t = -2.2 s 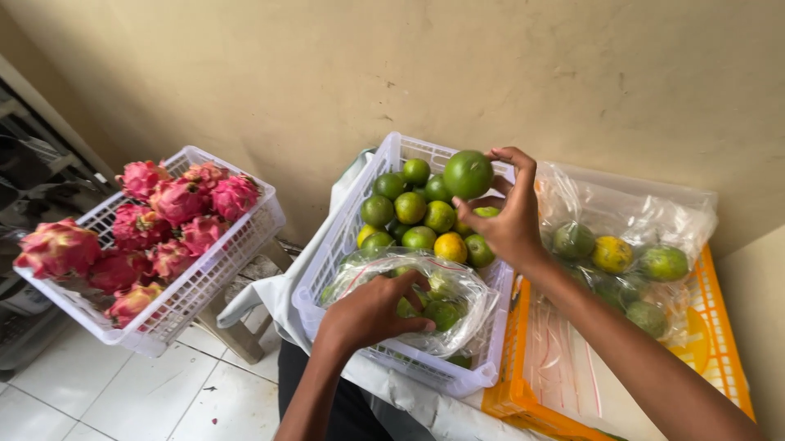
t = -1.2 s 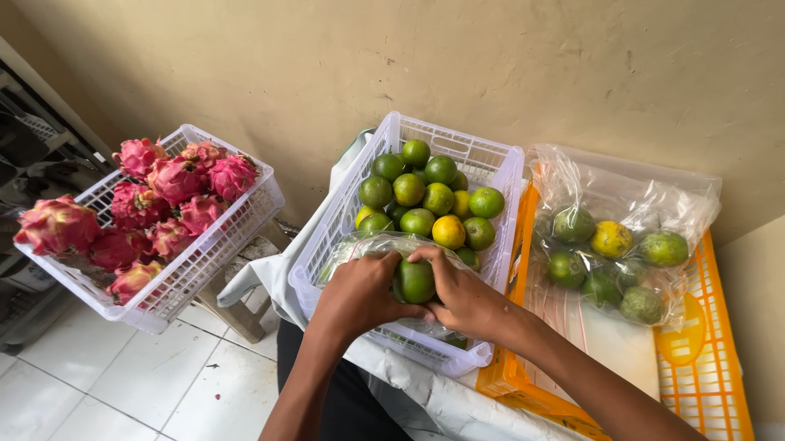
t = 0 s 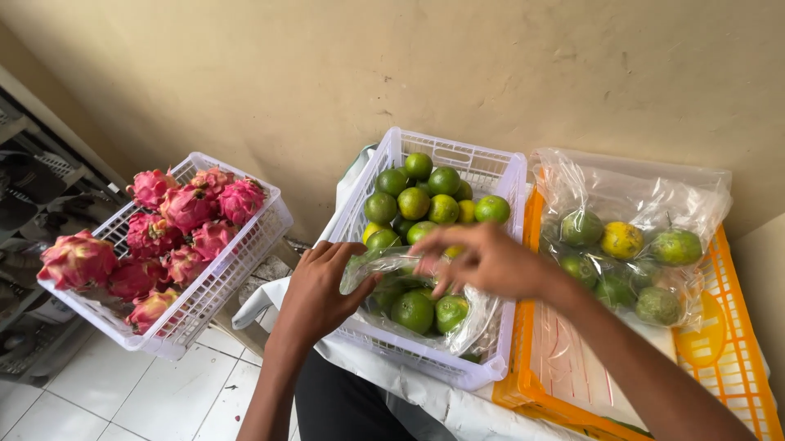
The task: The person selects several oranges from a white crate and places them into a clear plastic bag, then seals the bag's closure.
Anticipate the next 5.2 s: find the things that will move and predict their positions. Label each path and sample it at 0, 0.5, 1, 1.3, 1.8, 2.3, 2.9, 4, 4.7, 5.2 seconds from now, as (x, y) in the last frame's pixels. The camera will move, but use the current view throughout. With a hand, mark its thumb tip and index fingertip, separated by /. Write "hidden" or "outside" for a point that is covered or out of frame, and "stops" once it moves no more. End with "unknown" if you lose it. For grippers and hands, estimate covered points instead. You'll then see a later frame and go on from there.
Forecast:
clear zip-top plastic bag: (423, 294) (426, 293) (430, 297) (430, 278) (406, 279) (404, 282) (404, 282) (412, 280) (429, 282) (422, 278)
green orange: (413, 311) (413, 311) (413, 311) (413, 311) (413, 311) (413, 311) (413, 311) (413, 311) (409, 295) (414, 317)
yellowish-green orange: (492, 211) (487, 208) (426, 223) (382, 293) (378, 290) (374, 294) stops
left hand: (378, 276)/(366, 248) (391, 292)/(359, 261) (373, 286)/(360, 262) (362, 274)/(362, 245) (359, 254)/(355, 222) (356, 254)/(359, 228) (356, 260)/(362, 233) (354, 314)/(337, 224) (385, 323)/(374, 242) (362, 274)/(377, 241)
right hand: (430, 269)/(413, 251) (484, 220)/(478, 200) (432, 256)/(438, 196) (379, 327)/(363, 278) (387, 309)/(362, 274) (384, 315)/(366, 290) (392, 319)/(368, 284) (483, 335)/(472, 272) (478, 306)/(493, 285) (471, 263)/(490, 254)

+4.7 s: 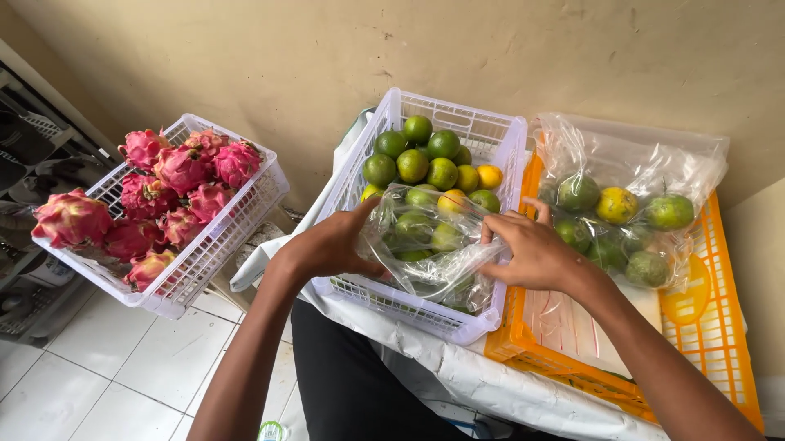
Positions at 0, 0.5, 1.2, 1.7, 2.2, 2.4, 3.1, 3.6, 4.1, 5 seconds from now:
clear zip-top plastic bag: (432, 245) (425, 240) (460, 169) (474, 162) (533, 140) (533, 156) (571, 159) (587, 163) (580, 172) (575, 164)
green orange: (415, 251) (420, 269) (443, 214) (449, 211) (494, 197) (500, 206) (537, 198) (559, 202) (551, 207) (557, 206)
yellowish-green orange: (377, 255) (376, 258) (409, 193) (419, 185) (457, 175) (465, 191) (493, 182) (511, 198) (501, 205) (504, 206)
left hand: (389, 282)/(378, 205) (367, 235)/(381, 203) (419, 137)/(415, 119) (424, 114)/(415, 121) (462, 90)/(450, 99) (477, 109)/(459, 116) (464, 113)/(465, 112) (495, 127)/(490, 121) (499, 122)/(493, 116) (491, 119)/(480, 91)
right hand: (479, 270)/(494, 249) (474, 226)/(493, 217) (511, 148)/(550, 109) (560, 132)/(547, 148) (630, 114)/(627, 125) (629, 129)/(624, 137) (696, 137)/(712, 129) (715, 134)/(721, 125) (676, 150)/(669, 162) (677, 119)/(691, 100)

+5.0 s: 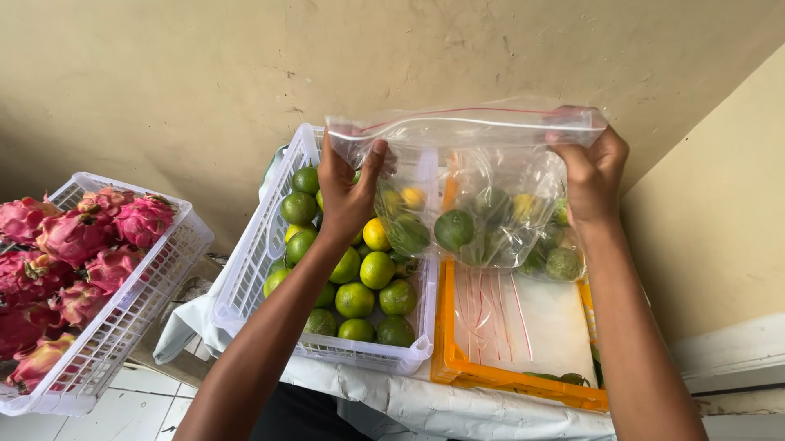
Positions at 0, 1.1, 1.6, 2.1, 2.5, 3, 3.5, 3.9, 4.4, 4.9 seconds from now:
clear zip-top plastic bag: (469, 184) (548, 117) (529, 138) (495, 156) (498, 125) (441, 115) (324, 101) (299, 117) (322, 142) (329, 168)
green orange: (454, 229) (489, 272) (430, 238) (417, 247) (416, 267) (375, 261) (370, 227) (344, 237) (348, 260) (350, 255)
yellowish-green orange: (408, 235) (434, 276) (386, 243) (374, 263) (364, 267) (319, 264) (327, 252) (304, 261) (297, 279) (302, 286)
left hand: (382, 150)/(367, 125) outside/(390, 5) outside/(403, 43) (405, 17)/(381, 63) outside/(325, 27) outside outside/(116, 42) (109, 50)/(128, 83) (134, 77)/(156, 105) (173, 109)/(181, 101)
right hand: (546, 133)/(554, 114) (748, 38)/outside outside (639, 167)/(648, 150) (707, 30)/(735, 30) outside outside outside outside/(470, 10) (438, 109)/(444, 105)

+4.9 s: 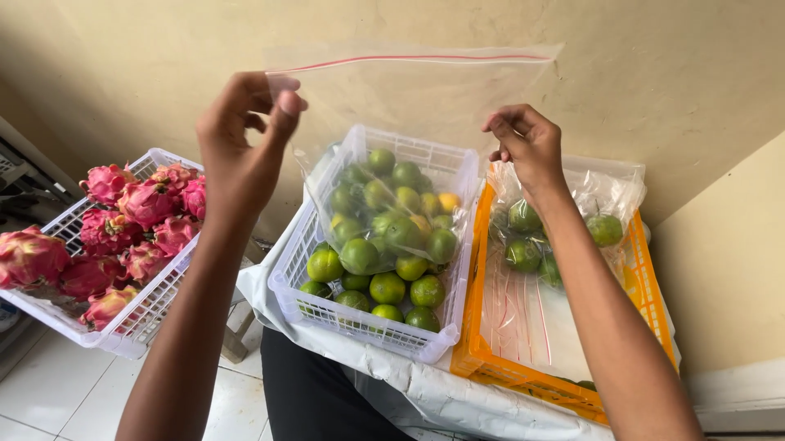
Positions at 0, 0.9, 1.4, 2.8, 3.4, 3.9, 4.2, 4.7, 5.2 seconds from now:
clear zip-top plastic bag: (395, 159) (446, 202) (404, 193) (437, 196) stops
yellowish-green orange: (359, 256) (369, 281) hidden hidden hidden hidden hidden hidden hidden
left hand: (299, 99)/(297, 93) (391, 229)/(383, 199) (358, 224)/(353, 212) (402, 242)/(405, 238) (395, 239)/(399, 237) (403, 240)/(398, 234) (398, 238)/(400, 237) (395, 237)/(394, 237) (401, 237)/(401, 236)
right hand: (491, 119)/(497, 116) (519, 71)/(544, 27) (435, 168)/(481, 108) (408, 239)/(409, 236) (409, 235)/(409, 231) stops

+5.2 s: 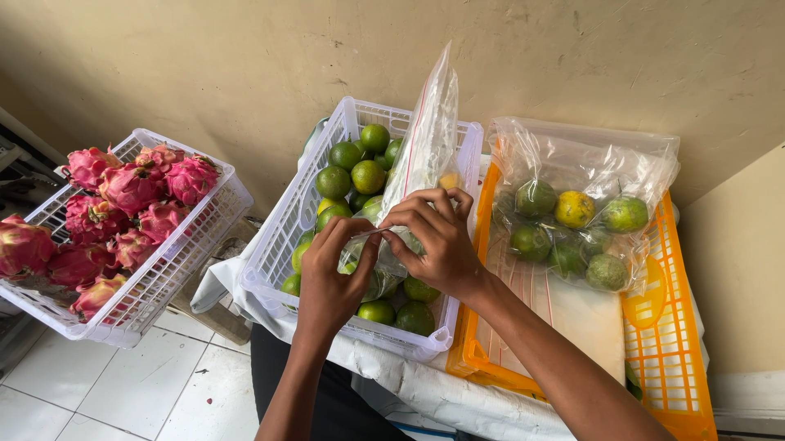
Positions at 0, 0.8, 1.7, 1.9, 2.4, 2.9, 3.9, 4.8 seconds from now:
clear zip-top plastic bag: (415, 186) (410, 230) (402, 241) (408, 238) (413, 251) (409, 253) (414, 254) (419, 255)
left hand: (377, 235)/(376, 234) (361, 225)/(365, 215) (417, 181)/(420, 172) (436, 166)/(438, 158) (459, 188)/(458, 180) (452, 195)/(450, 184) (455, 194)/(450, 192) (461, 197)/(456, 189)
right hand: (384, 229)/(383, 224) (388, 219)/(405, 196) (436, 196)/(438, 172) (447, 182)/(455, 167) (473, 198)/(473, 188) (472, 196)/(473, 194) (460, 198)/(463, 192) (467, 200)/(469, 196)

